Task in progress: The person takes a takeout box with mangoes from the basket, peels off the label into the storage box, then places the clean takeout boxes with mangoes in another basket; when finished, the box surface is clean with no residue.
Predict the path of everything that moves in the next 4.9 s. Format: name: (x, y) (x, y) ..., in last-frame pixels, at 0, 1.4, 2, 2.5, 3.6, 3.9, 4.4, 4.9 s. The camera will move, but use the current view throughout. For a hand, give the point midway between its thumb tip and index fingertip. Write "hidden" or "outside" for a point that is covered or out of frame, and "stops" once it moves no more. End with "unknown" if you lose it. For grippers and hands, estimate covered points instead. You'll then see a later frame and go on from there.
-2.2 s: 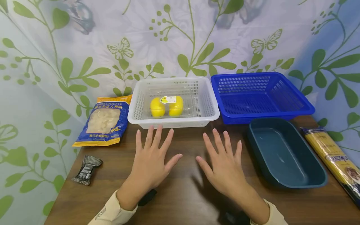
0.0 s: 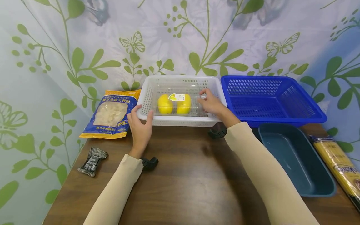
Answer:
clear plastic takeout box with two mangoes: (179, 102) (181, 98) (189, 96) (193, 104) (207, 153) (210, 154) stops
white and yellow sticker label: (177, 97) (181, 93) (190, 88) (195, 100) (208, 147) (210, 150) stops
left hand: (148, 108) (147, 109) (149, 109) (148, 109) (149, 109) (149, 109) (147, 109) (139, 108)
right hand: (202, 96) (205, 94) (219, 92) (228, 104) (243, 153) (242, 157) stops

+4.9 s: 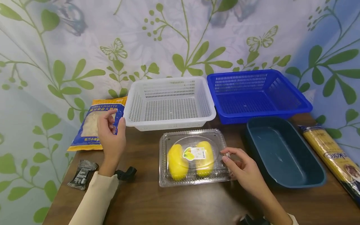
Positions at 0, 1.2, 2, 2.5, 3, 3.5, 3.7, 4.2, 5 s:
left hand: (122, 115) (172, 156) stops
right hand: (226, 156) (229, 155) (228, 151) (202, 152) (197, 151) (194, 153) (195, 153) (195, 154) (196, 161)

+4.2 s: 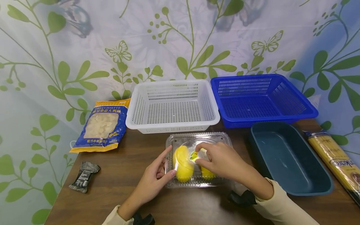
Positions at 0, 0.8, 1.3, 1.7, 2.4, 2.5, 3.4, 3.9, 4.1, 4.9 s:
white and yellow sticker label: (196, 156) (196, 162) (197, 163) (207, 153) (270, 150) (274, 152) (279, 166) stops
right hand: (199, 158) (200, 166) (201, 166) (210, 157) (272, 152) (277, 154) (288, 157) (291, 138) (296, 128) (297, 112)

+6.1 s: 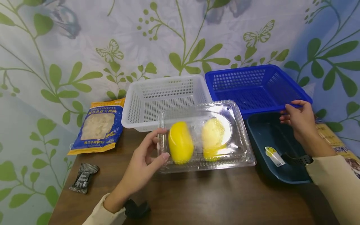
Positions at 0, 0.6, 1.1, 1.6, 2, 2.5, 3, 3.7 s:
clear plastic takeout box with two mangoes: (204, 137) (210, 104) (220, 87) (234, 80) (243, 81) (249, 86) (254, 90) (256, 91)
left hand: (170, 142) (181, 105) (196, 86) (214, 74) (228, 73) (239, 79) (243, 88) (247, 92)

